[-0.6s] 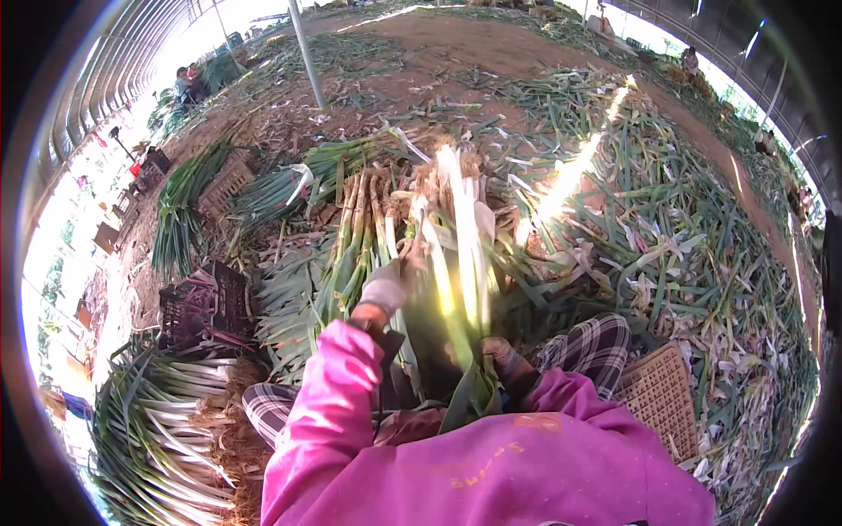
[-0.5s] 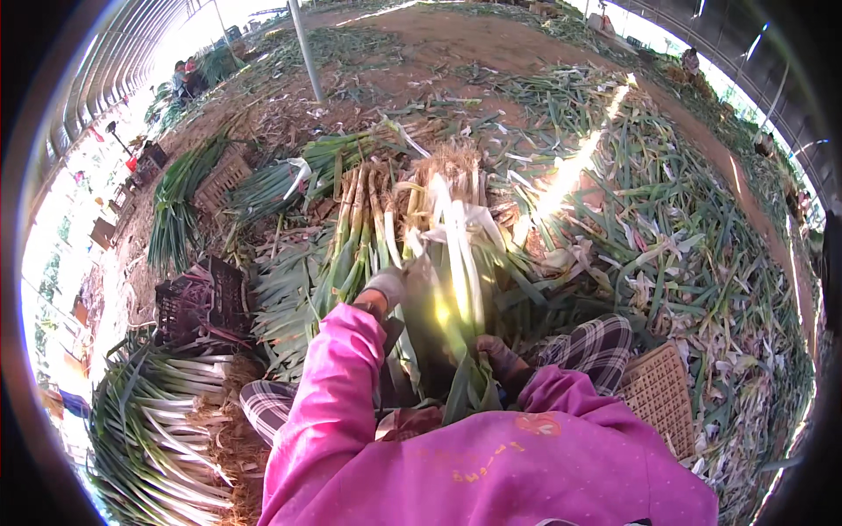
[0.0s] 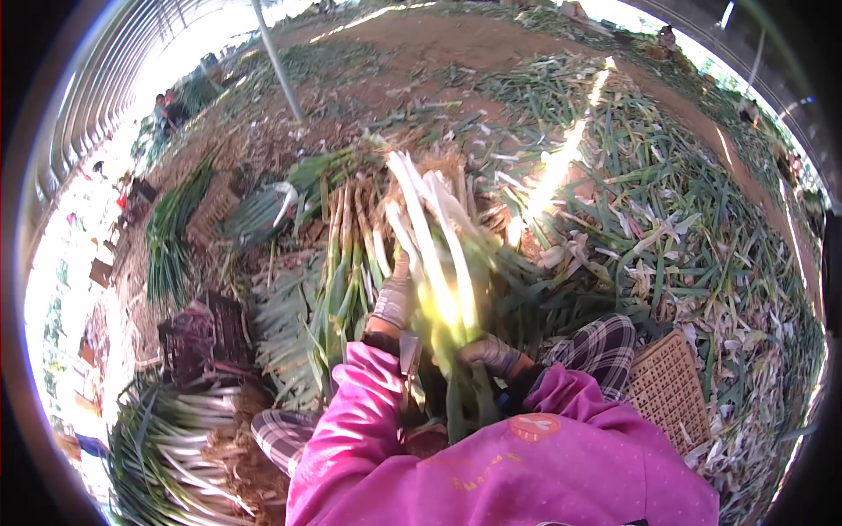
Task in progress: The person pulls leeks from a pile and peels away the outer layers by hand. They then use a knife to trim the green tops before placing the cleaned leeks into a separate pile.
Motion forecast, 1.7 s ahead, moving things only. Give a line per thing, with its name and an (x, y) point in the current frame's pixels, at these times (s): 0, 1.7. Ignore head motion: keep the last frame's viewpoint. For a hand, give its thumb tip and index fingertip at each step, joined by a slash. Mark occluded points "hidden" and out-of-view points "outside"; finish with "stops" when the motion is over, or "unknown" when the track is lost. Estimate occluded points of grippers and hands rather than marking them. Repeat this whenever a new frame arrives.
bunch of peeled leeks: (443, 283) (508, 239)
left hand: (401, 252)/(421, 261) (514, 292)/(519, 243)
right hand: (460, 353)/(439, 340) (537, 174)/(508, 153)

